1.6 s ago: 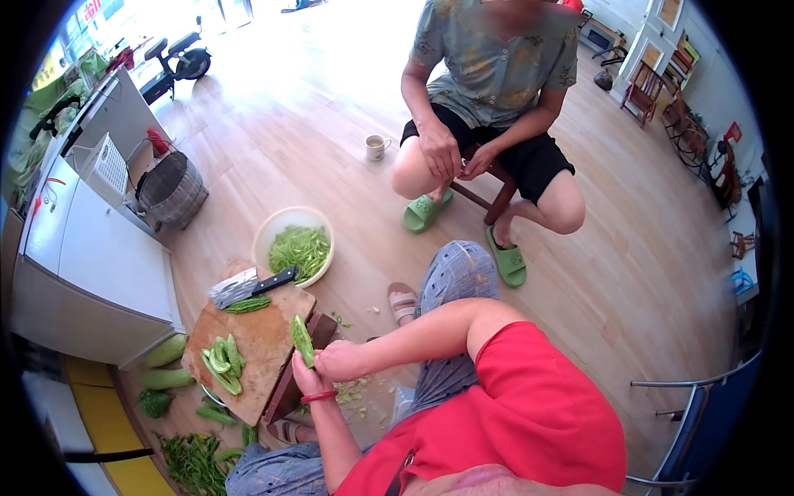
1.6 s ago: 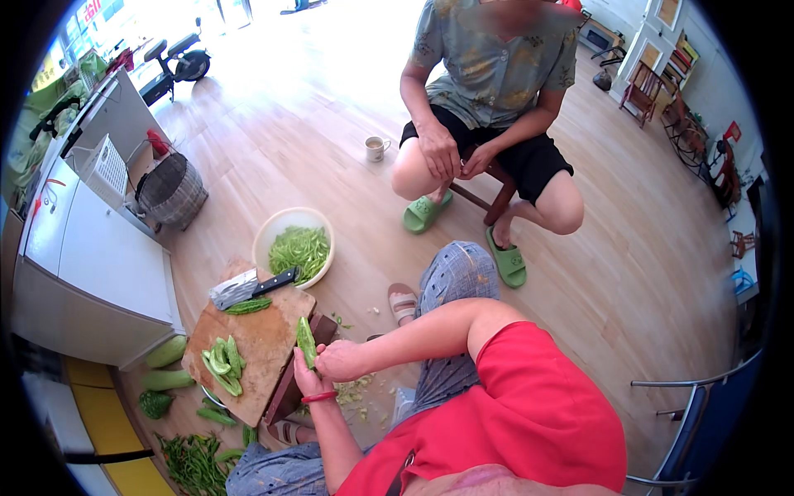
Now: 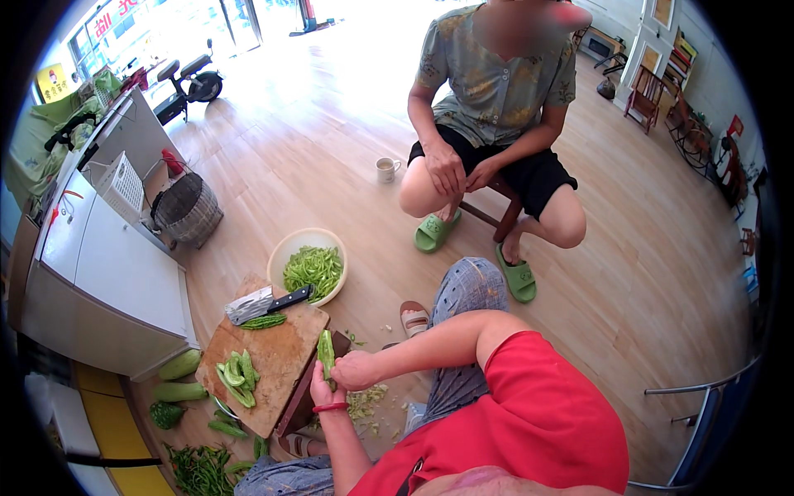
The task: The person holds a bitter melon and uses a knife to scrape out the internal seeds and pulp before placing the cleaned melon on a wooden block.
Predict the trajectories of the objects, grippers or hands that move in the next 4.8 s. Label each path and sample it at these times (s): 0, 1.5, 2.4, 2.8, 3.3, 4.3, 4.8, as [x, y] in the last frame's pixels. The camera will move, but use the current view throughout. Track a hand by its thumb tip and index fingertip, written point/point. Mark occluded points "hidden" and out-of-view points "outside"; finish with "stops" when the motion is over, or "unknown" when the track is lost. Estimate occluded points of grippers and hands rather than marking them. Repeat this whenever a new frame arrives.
bitter melon half: [325, 355] [331, 355] [320, 363] [296, 362] [287, 359] [311, 359] [313, 362]
left hand: [316, 362]/[326, 355] [321, 364]/[331, 353] [310, 371]/[323, 356] [290, 373]/[304, 357] [281, 373]/[292, 353] [301, 371]/[316, 358] [303, 370]/[318, 359]
right hand: [346, 382]/[349, 377] [342, 390]/[351, 377] [335, 391]/[345, 378] [331, 388]/[342, 377] [332, 373]/[334, 369] [345, 384]/[348, 382] [346, 385]/[349, 382]

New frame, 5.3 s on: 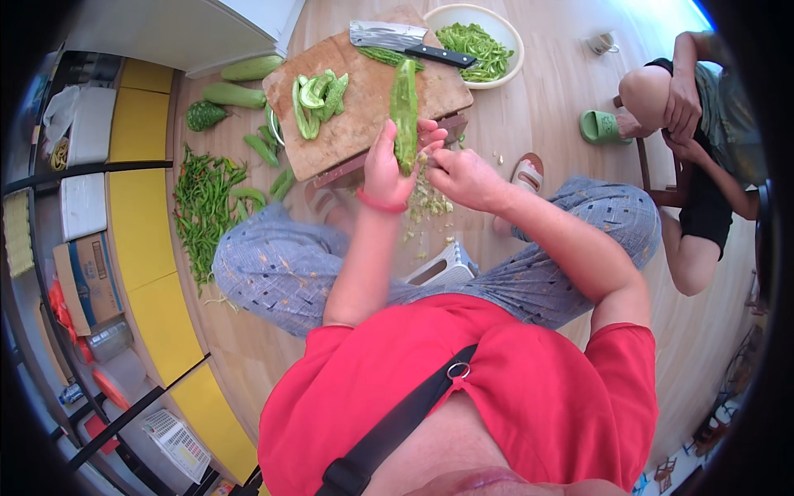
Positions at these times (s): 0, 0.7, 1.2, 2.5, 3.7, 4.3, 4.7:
bitter melon half: [404, 114] [413, 104] [387, 120] [396, 123] [410, 125] [301, 85] [265, 112]
metal spoon: [465, 176] [464, 193] [449, 192] [456, 180] [473, 174] [480, 198] [474, 187]
left hand: [387, 123]/[419, 116] [391, 126]/[412, 109] [369, 129]/[399, 119] [385, 128]/[408, 119] [396, 129]/[421, 127] [300, 94]/[308, 100] [288, 104]/[286, 110]
right hand: [436, 172]/[441, 170] [419, 161]/[425, 175] [408, 166]/[411, 164] [432, 167]/[438, 172] [418, 180]/[441, 174] [452, 184]/[456, 185] [445, 183]/[460, 182]

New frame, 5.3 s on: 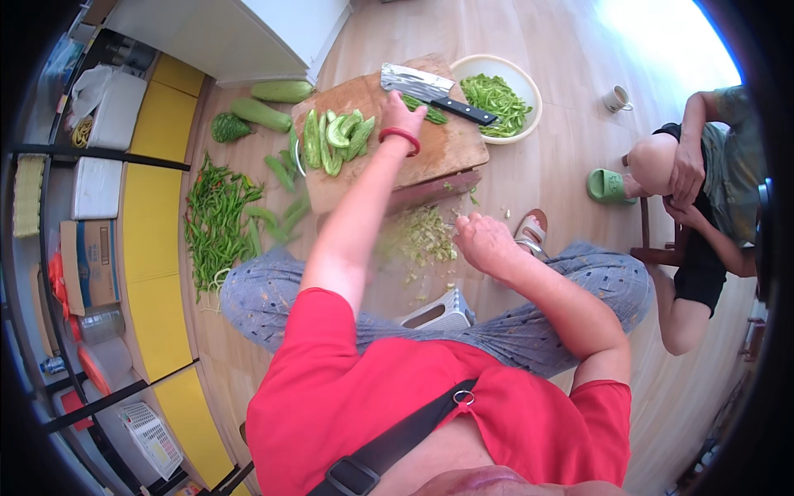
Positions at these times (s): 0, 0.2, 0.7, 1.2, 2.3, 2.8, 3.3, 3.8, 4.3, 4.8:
bitter melon half: [424, 110] [419, 109] [403, 139] [426, 212] [444, 208] [446, 211] [445, 213] [443, 212] [451, 215] [446, 211]
metal spoon: [490, 237] [493, 239] [487, 242] [493, 197] [467, 234] hidden hidden hidden hidden [488, 219]
left hand: [424, 108]/[398, 95] [437, 109]/[403, 95] [389, 148]/[404, 133] [414, 193]/[438, 198] [428, 192]/[445, 199] [437, 194]/[451, 203] [439, 193]/[451, 203] [436, 193]/[449, 202] [444, 198]/[458, 208] [432, 191]/[451, 198]
right hand: [467, 233]/[468, 231] [473, 235]/[474, 234] [460, 220]/[469, 217] [464, 188]/[468, 186] [435, 252]/[453, 234] [440, 249]/[458, 230] [441, 248]/[458, 231] [440, 246]/[457, 230] [446, 246]/[463, 230] [451, 216]/[465, 211]

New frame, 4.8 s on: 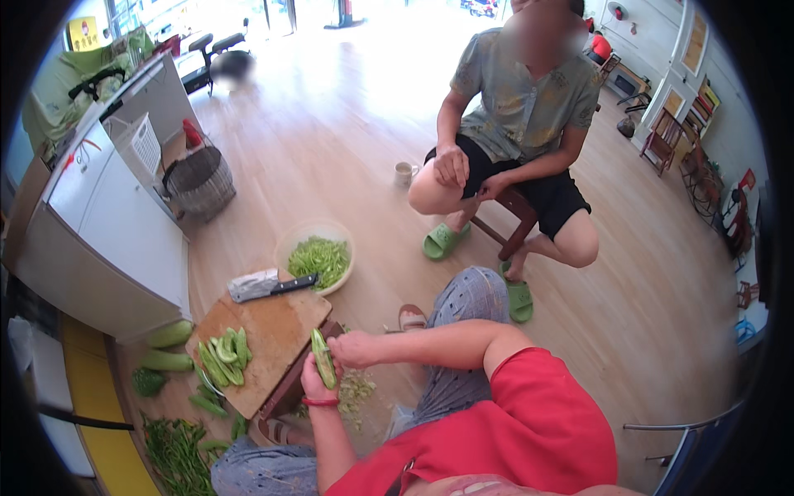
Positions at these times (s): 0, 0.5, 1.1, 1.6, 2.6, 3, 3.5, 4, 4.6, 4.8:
bitter melon half: [323, 358] [313, 353] [320, 359] [323, 363] [304, 358] [309, 359] [316, 362] [304, 361] stops
metal spoon: [360, 342] [356, 326] [357, 357] [365, 365] [360, 355] [355, 362] [357, 370] [342, 345] [346, 341] [346, 357]
left hand: [309, 352]/[324, 348] [303, 353]/[315, 340] [310, 359]/[322, 345] [311, 359]/[328, 344] [290, 355]/[309, 345] [295, 357]/[315, 349] [301, 358]/[319, 348] [289, 358]/[302, 345] [292, 358]/[308, 346] [294, 360]/[310, 348]
right hand: [333, 359]/[341, 349] [331, 336]/[335, 332] [340, 364]/[342, 361] [346, 371]/[346, 368] [339, 368]/[339, 364] [338, 373]/[338, 369] [343, 379]/[343, 376] [321, 354]/[324, 351] [322, 354]/[328, 347] [326, 366]/[330, 359]

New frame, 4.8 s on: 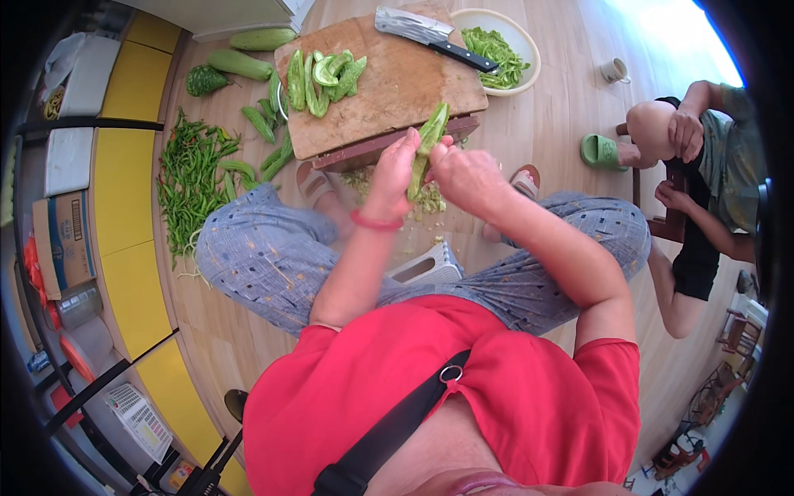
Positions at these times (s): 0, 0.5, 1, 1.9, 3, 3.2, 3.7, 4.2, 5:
bitter melon half: [427, 149] [427, 147] [423, 148] [417, 146] [421, 157] [421, 143] [423, 147] [410, 136] [394, 136]
metal spoon: [471, 174] [479, 162] [460, 188] [479, 153] [452, 197] [460, 179] [465, 185] [477, 172] [464, 171]
left hand: [414, 133]/[440, 133] [415, 130]/[439, 132] [412, 131]/[436, 136] [405, 128]/[427, 130] [408, 137]/[436, 144] [409, 127]/[435, 135] [411, 131]/[436, 142] [401, 120]/[429, 128] [386, 119]/[418, 129]
right hand: [443, 165]/[452, 162] [446, 158]/[454, 157] [443, 176]/[446, 173] [449, 147]/[455, 146] [437, 193]/[437, 191] [437, 183]/[438, 180] [418, 190]/[437, 184] [413, 192]/[439, 167] [418, 185]/[437, 172]

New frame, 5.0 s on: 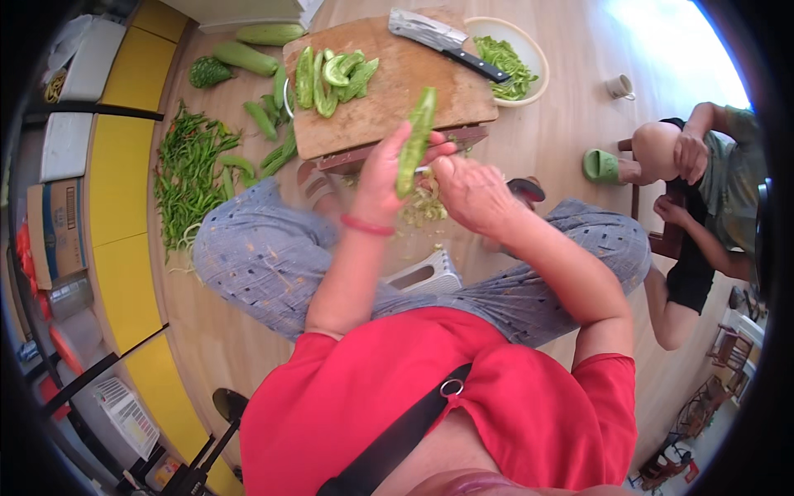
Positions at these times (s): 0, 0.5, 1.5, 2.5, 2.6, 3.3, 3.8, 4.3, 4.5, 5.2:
bitter melon half: [416, 140] [427, 149] [430, 149] [423, 142] [421, 147] [393, 76] [401, 82] stops
metal spoon: [478, 181] [475, 201] [472, 200] [477, 186] [473, 208] [478, 202] [463, 188] [446, 196] [477, 199] [465, 222]
left hand: [403, 122]/[434, 135] [410, 130]/[444, 144] [411, 128]/[439, 146] [405, 125]/[430, 139] [401, 126]/[425, 137] [380, 76]/[372, 76] [446, 178]/[449, 170] [410, 188]/[405, 189] [400, 195]/[393, 197] [394, 230]/[409, 223]
right hand: [430, 192]/[450, 180] [418, 205]/[443, 194] [437, 194]/[448, 192] [435, 189]/[445, 185] [434, 215]/[438, 209] [441, 206]/[444, 200] [432, 196]/[433, 193] [439, 204]/[440, 208] [461, 206]/[464, 205] [446, 233]/[449, 230]

